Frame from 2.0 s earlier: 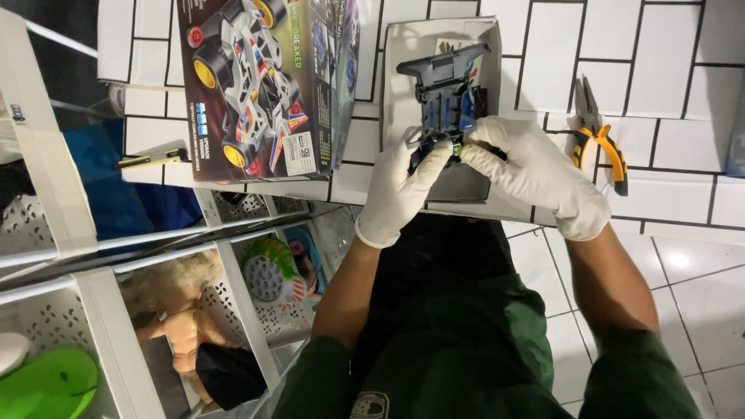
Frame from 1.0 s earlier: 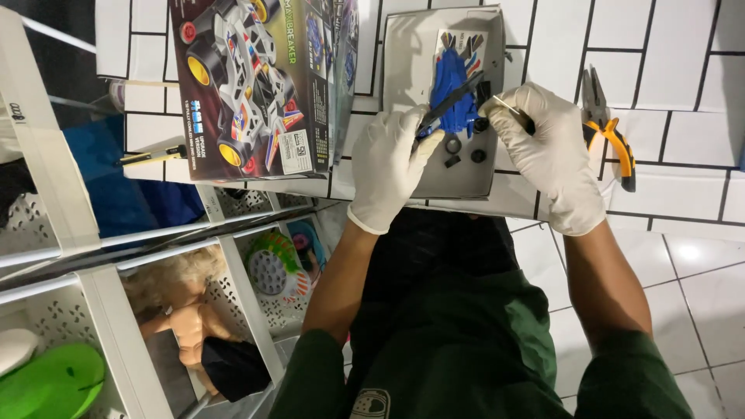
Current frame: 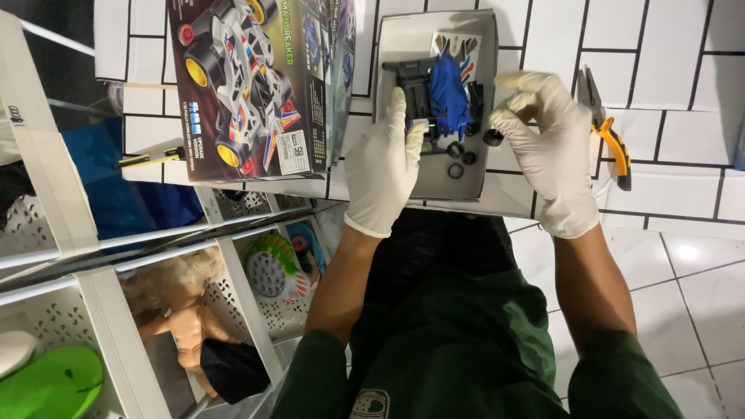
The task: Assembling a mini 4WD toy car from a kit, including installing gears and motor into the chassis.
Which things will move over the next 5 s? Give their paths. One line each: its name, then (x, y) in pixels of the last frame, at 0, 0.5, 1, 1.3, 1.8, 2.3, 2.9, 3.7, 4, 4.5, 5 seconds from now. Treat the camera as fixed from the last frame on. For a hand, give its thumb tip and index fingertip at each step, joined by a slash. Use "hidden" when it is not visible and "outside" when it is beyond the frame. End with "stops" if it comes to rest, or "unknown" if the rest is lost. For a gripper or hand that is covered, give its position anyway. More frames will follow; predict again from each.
small black wheel: (492, 137) (445, 160) (429, 172) (427, 173) (419, 157) hidden hidden hidden hidden hidden hidden
thin metal axle: (474, 143) (459, 162) (460, 155) (461, 150) (462, 143) hidden hidden hidden hidden hidden hidden
left hand: (418, 126)/(400, 90) (465, 168)/(454, 155) (445, 170)/(423, 182) (441, 176)/(422, 186) (433, 160)/(429, 140) (444, 160)/(441, 156) (463, 154)/(458, 157) (408, 146)/(443, 77) (445, 135)/(428, 128) (472, 155)/(459, 150) (383, 142)/(385, 140)
right hand: (487, 108)/(501, 80) (453, 160)/(473, 154) (438, 168)/(447, 165) (454, 176)/(454, 181) (466, 157)/(460, 115) (452, 159)/(458, 149) (465, 148)/(476, 149) (444, 140)/(439, 126) (434, 143)/(443, 138) (476, 141)/(473, 138) (453, 150)/(439, 151)

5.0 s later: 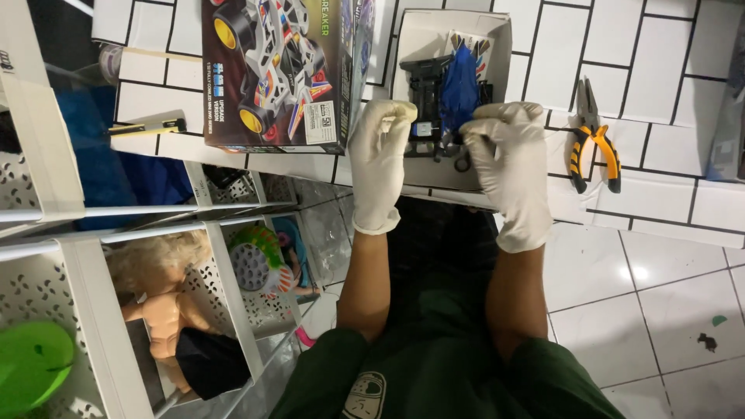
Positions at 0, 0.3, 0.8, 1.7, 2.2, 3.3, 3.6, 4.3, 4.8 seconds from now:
black toy car chassis: (425, 102) (425, 102) (432, 92) (466, 87) (435, 109) (430, 105) stops
left hand: (408, 117)/(412, 114) (398, 119)/(403, 114) (408, 112)/(408, 107) (417, 117)/(412, 115) (422, 127)/(420, 108) (422, 114)/(411, 106) (422, 117)/(411, 106) (436, 119)/(423, 108) (432, 117)/(421, 108)
right hand: (470, 134)/(458, 133) (436, 158)/(448, 153) (466, 138)/(472, 108) (525, 104)/(532, 115) (480, 116)/(488, 110) (454, 136)/(479, 126) (463, 130)/(463, 111) (446, 137)/(463, 143) (453, 134)/(462, 121)

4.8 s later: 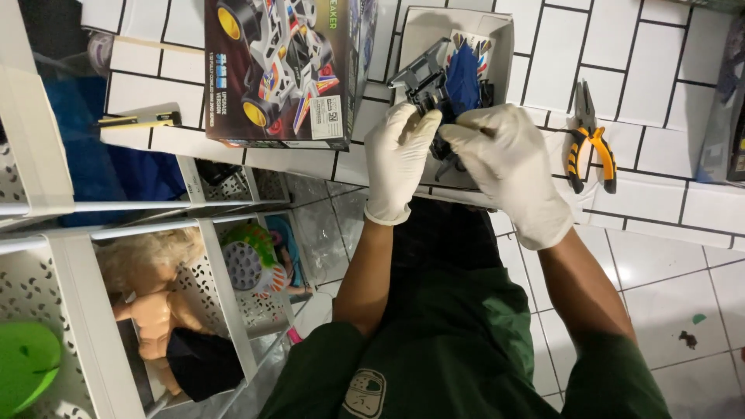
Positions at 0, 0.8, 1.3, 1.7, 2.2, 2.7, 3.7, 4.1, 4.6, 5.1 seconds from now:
black toy car chassis: (436, 105) (448, 110) (444, 114) (444, 113) (451, 111) (455, 109) (482, 115) (460, 106) (448, 110) (448, 110)
left hand: (434, 118)/(424, 109) (438, 121)/(431, 105) (444, 118)/(437, 107) (439, 111)/(429, 98) (426, 110)/(417, 97) (430, 117)/(421, 105) (443, 119)/(437, 105) (438, 111)/(413, 82) (426, 113)/(408, 80) (421, 110)/(392, 69)
right hand: (456, 135)/(465, 123) (446, 141)/(461, 140) (460, 139)/(470, 153) (486, 140)/(483, 134) (470, 130)/(478, 102) (448, 137)/(456, 148) (481, 131)/(491, 75) (479, 116)/(492, 70) (521, 41)/(503, 25) (500, 18)/(496, 25)

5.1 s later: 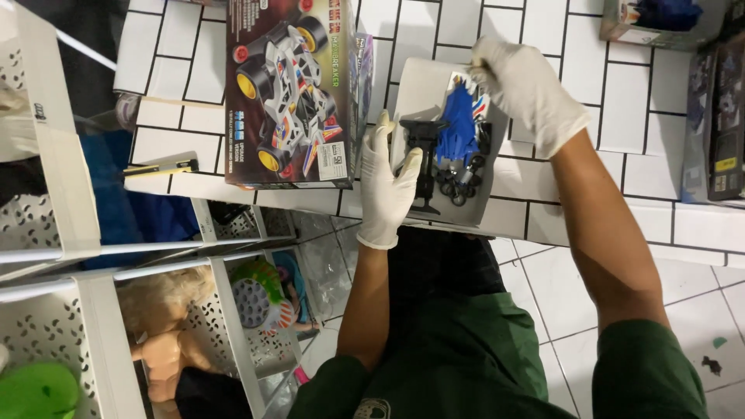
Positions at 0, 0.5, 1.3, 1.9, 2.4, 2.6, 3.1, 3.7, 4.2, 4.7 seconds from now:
cardboard box tray with loose car parts: (448, 143) (482, 112) (445, 182) hidden hidden hidden hidden hidden hidden hidden
box lid with blue car picture: hidden (414, 94) (445, 103) (465, 110) (462, 112) (465, 114) (465, 113) (463, 114) (461, 110) (457, 111)
left hand: (416, 148)/(387, 114) (415, 164)/(401, 124) (384, 209)/(390, 185) (409, 164)/(400, 133) (407, 179)/(393, 146) (407, 179)/(393, 139) (426, 196)/(414, 143) (442, 194)/(458, 148) (416, 174)/(389, 139) (414, 172)/(403, 151)
right hand: (481, 66)/(478, 72) (539, 3)/(544, 25) unknown

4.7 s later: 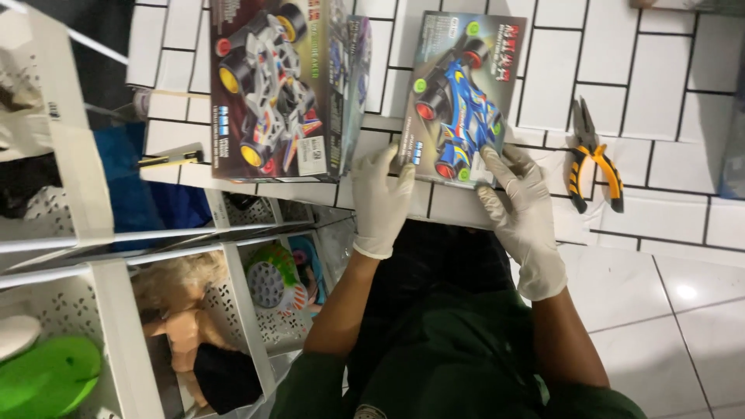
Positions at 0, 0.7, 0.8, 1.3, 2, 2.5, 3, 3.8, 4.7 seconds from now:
box lid with blue car picture: (462, 99) (346, 79) (276, 83) (253, 83) stops
cardboard box tray with sticker sheet: outside outside outside outside (440, 84) (468, 148) stops
assembled blue toy car: hidden outside outside outside outside outside (456, 144) (455, 167) (459, 166)
left hand: (413, 166)/(400, 144) (274, 190)/(247, 161) (228, 197)/(200, 175) (191, 261)/(172, 228) (424, 165)/(407, 128) (407, 184)/(417, 147) (442, 155)/(413, 101) (466, 149)/(461, 123) (475, 140)/(467, 130)
right hand: (481, 188)/(486, 150) (450, 216)/(463, 147) (446, 205)/(456, 141) outside (429, 206)/(419, 151) (480, 119)/(481, 103) (480, 97)/(480, 85) (476, 106)/(477, 100) (489, 96)/(493, 110)

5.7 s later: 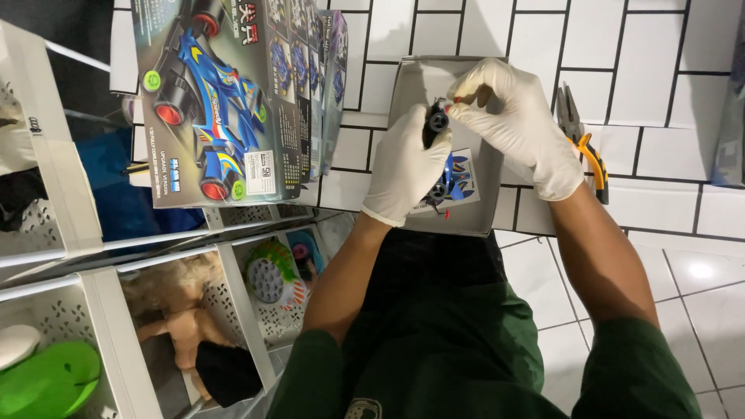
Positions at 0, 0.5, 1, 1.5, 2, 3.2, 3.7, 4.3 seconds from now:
assembled blue toy car: (440, 163) (430, 142) (393, 94) (399, 99) (401, 103) (394, 84) (391, 85) (397, 97)
left hand: (444, 132)/(430, 132) (429, 127)/(428, 100) (363, 89)/(347, 76) (374, 97)/(367, 91) (375, 104)/(367, 94) (379, 81)/(373, 79) (374, 83)/(365, 75) (382, 79)/(376, 63)
right hand: (449, 107)/(456, 100) (449, 110)/(451, 103) (447, 106)/(462, 102) (458, 113)/(460, 120) (462, 94)/(472, 103) (436, 130)/(444, 127) (435, 136)/(440, 125) (434, 136)/(420, 111)

